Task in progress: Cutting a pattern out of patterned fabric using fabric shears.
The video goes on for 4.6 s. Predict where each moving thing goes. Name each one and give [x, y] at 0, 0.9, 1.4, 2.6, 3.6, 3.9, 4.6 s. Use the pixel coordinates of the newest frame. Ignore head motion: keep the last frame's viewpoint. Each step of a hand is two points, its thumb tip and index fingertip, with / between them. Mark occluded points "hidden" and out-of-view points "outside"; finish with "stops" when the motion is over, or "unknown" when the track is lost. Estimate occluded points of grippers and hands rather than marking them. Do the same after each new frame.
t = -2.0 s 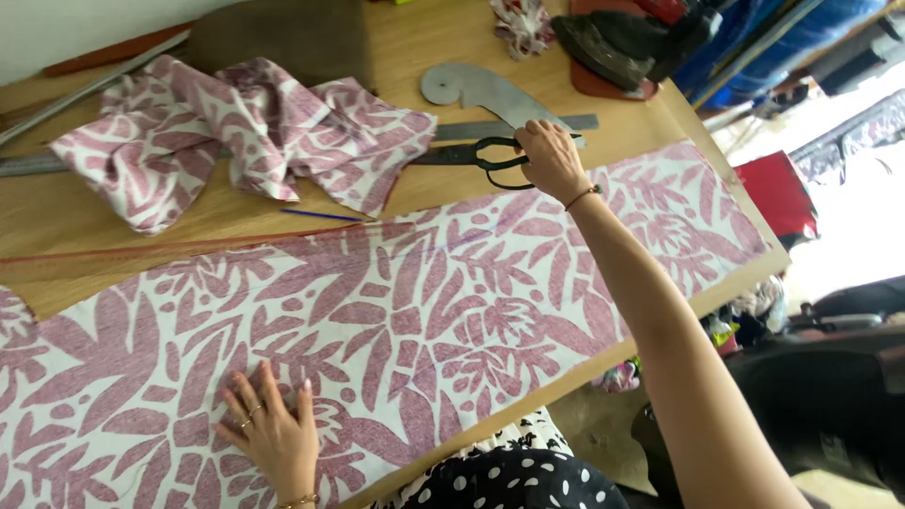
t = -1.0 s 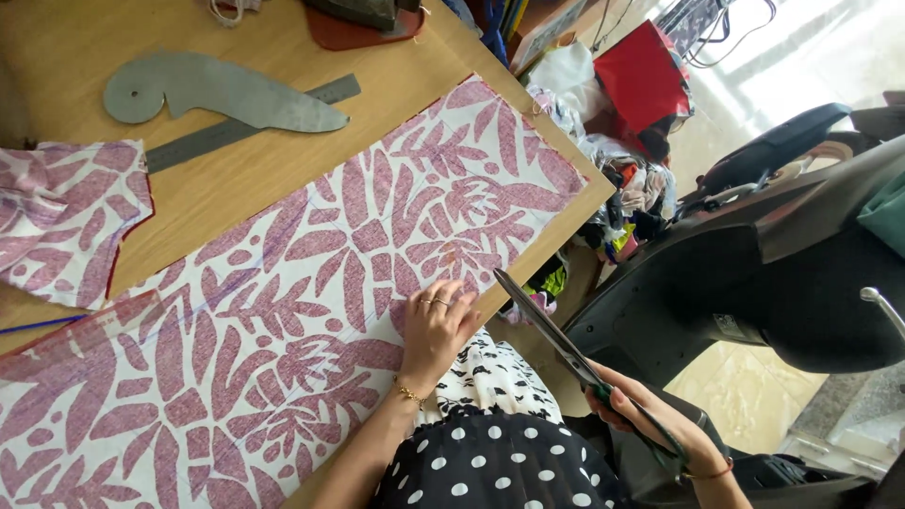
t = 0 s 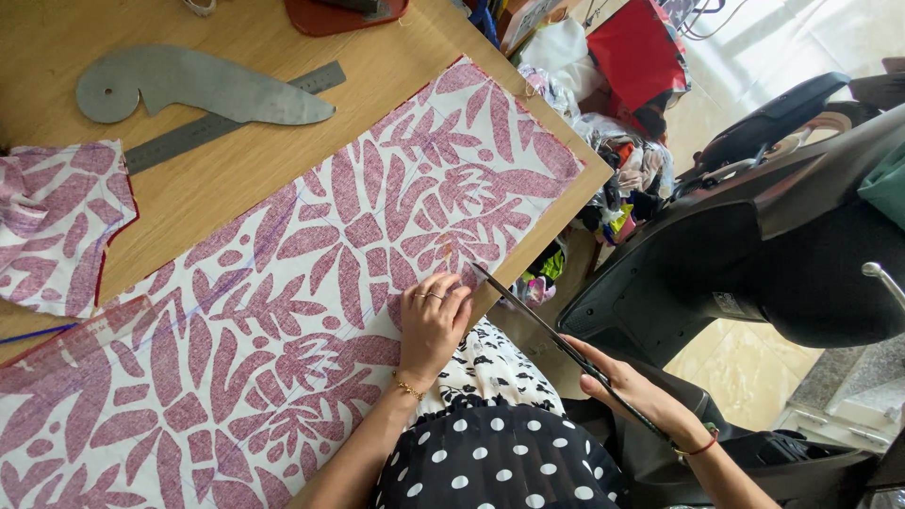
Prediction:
black fabric shears: [573, 353] [574, 354] [555, 348] [513, 361] [480, 349] [467, 341] [451, 321]
long pink leaf-print fabric panel: [269, 332] [269, 332] [270, 333] [295, 310] [307, 283] [308, 286] [312, 280]
left hand: [470, 302]/[465, 292] [469, 298]/[465, 290] [470, 297]/[466, 291] [445, 287]/[442, 283] [427, 269]/[428, 270] [423, 268]/[426, 269] [410, 261]/[418, 258]
right hand: [576, 379]/[564, 337] [576, 374]/[566, 343] [561, 368]/[553, 341] [514, 376]/[500, 366] [481, 355]/[461, 374] [462, 346]/[445, 360] [446, 325]/[428, 343]

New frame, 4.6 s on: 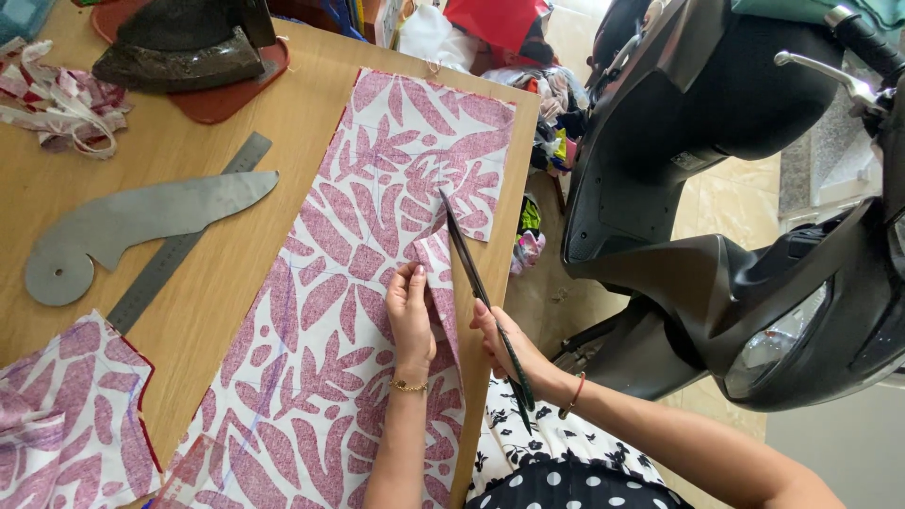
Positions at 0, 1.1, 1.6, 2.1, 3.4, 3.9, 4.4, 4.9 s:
black fabric shears: [484, 300] [462, 300] [451, 292] [445, 282] [438, 264] [440, 260] [447, 259] [522, 247]
long pink leaf-print fabric panel: [339, 346] [332, 355] [332, 357] [332, 356] [333, 360] [333, 358] [333, 357] [330, 394]
left hand: [417, 272]/[422, 265] [404, 277]/[409, 270] [394, 277]/[406, 272] [389, 277]/[407, 271] [385, 277]/[390, 274] [388, 276]/[393, 275] [394, 275]/[398, 274] [413, 274]/[416, 277]
right hand: [482, 304]/[475, 332] [462, 300]/[451, 330] [448, 286]/[431, 315] [442, 277]/[432, 308] [439, 255]/[424, 288] [441, 251]/[426, 285] [449, 251]/[430, 284] [528, 238]/[513, 276]

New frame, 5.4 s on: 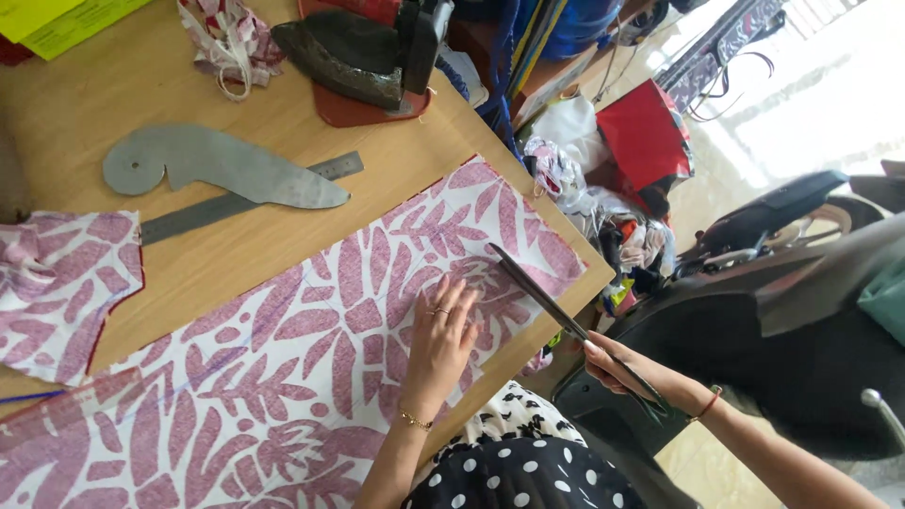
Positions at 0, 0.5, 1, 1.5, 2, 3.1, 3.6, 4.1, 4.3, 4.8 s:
black fabric shears: [577, 331] [605, 304] [605, 298] [592, 283] [588, 282] [608, 240] [578, 123] [544, 115] stops
left hand: [481, 324]/[474, 297] [522, 323]/[497, 275] [528, 319]/[504, 270] [530, 315]/[508, 268] [534, 315]/[510, 267] [561, 295]/[528, 248] [575, 252]/[521, 207] [578, 242]/[528, 195] stops
right hand: [588, 346]/[568, 354] [619, 318]/[596, 314] [618, 303]/[600, 321] [601, 295]/[589, 293] [597, 294]/[589, 306] [626, 247]/[599, 255] [617, 121]/[580, 124] [589, 108]/[533, 122] [587, 110]/[538, 114] [584, 111]/[535, 113]

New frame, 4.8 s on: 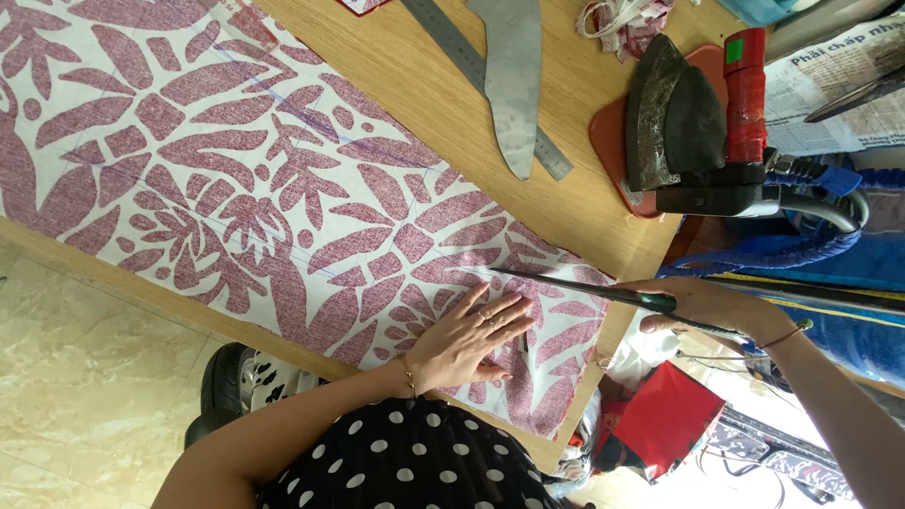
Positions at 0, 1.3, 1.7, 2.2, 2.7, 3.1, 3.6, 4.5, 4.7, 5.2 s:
black fabric shears: [617, 294] [590, 299] [590, 307] [568, 315] [552, 329] [537, 333] [521, 348] [482, 355] [475, 356] [449, 356]
left hand: [508, 380]/[533, 315] [511, 380]/[537, 316] [512, 381]/[537, 318] [512, 384]/[537, 321] [510, 384]/[533, 326] [504, 392]/[532, 329] [495, 404]/[530, 342] [415, 407]/[464, 348] stops
right hand: [634, 334]/[612, 287] [610, 333]/[602, 306] [602, 338]/[606, 319] [575, 347]/[580, 328] [558, 360]/[569, 350] [536, 367]/[550, 357] [513, 383]/[532, 371] [465, 386]/[486, 386] [460, 382]/[479, 385] [429, 376]/[449, 387]

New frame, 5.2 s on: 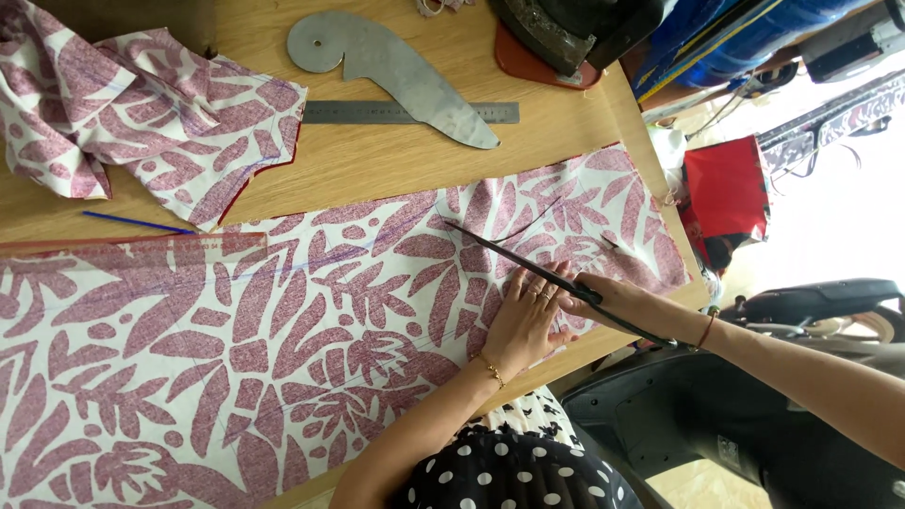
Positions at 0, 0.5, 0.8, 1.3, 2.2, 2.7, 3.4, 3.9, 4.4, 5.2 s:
black fabric shears: [563, 283] [546, 300] [535, 303] [524, 305] [507, 297] [508, 288] [625, 296] [643, 333] [635, 278] [561, 117]
pink leaf-print fabric offcut: hidden hidden hidden hidden hidden hidden [599, 226] [580, 223] [538, 135] outside
left hand: [578, 337]/[569, 272] [572, 341]/[565, 279] [567, 331]/[567, 283] [567, 345]/[568, 278] [562, 329]/[572, 276] [549, 318]/[574, 272] [534, 208]/[515, 170] [561, 138]/[551, 135] unknown
right hand: [566, 307]/[583, 302] [542, 320]/[546, 314] [530, 321]/[538, 318] [521, 316]/[524, 331] [500, 303]/[508, 303] [505, 292]/[500, 313] [628, 318]/[611, 325] [644, 358]/[634, 342] [645, 301]/[624, 276] [590, 110]/[597, 135]

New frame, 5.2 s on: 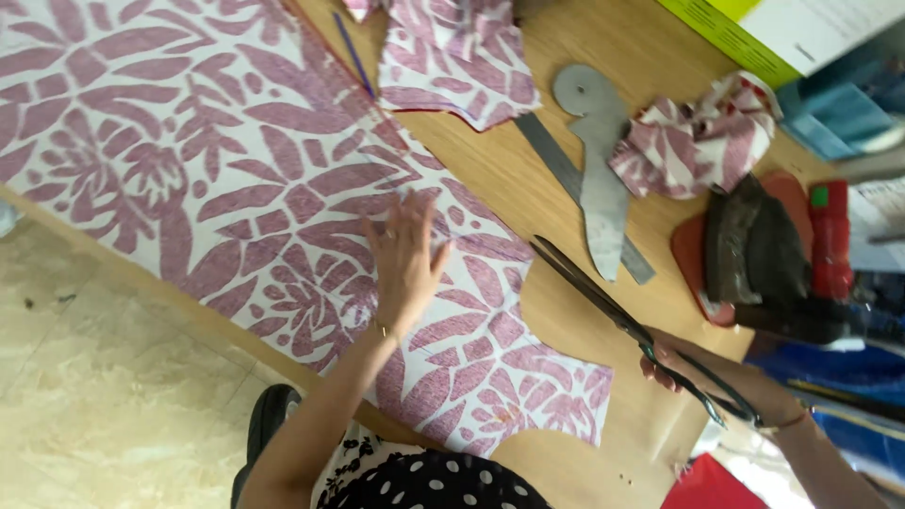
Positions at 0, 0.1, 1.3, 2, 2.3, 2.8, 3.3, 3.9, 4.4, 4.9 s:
black fabric shears: [635, 329] [644, 326] [680, 322] [656, 298] [656, 298] [654, 294] [629, 280] [612, 272] [604, 273] [587, 270]
left hand: [455, 241]/[427, 196] [433, 174]/[386, 133] [540, 315]/[539, 258] [550, 353]/[543, 289] [552, 351]/[544, 289] stops
right hand: [658, 351]/[643, 370] [666, 345]/[648, 359] [706, 331]/[678, 339] [665, 321]/[651, 287] [664, 320]/[646, 287] [662, 316]/[646, 289] [636, 304]/[623, 287] [619, 297]/[608, 283] [610, 295]/[604, 290] [592, 286]/[580, 282]

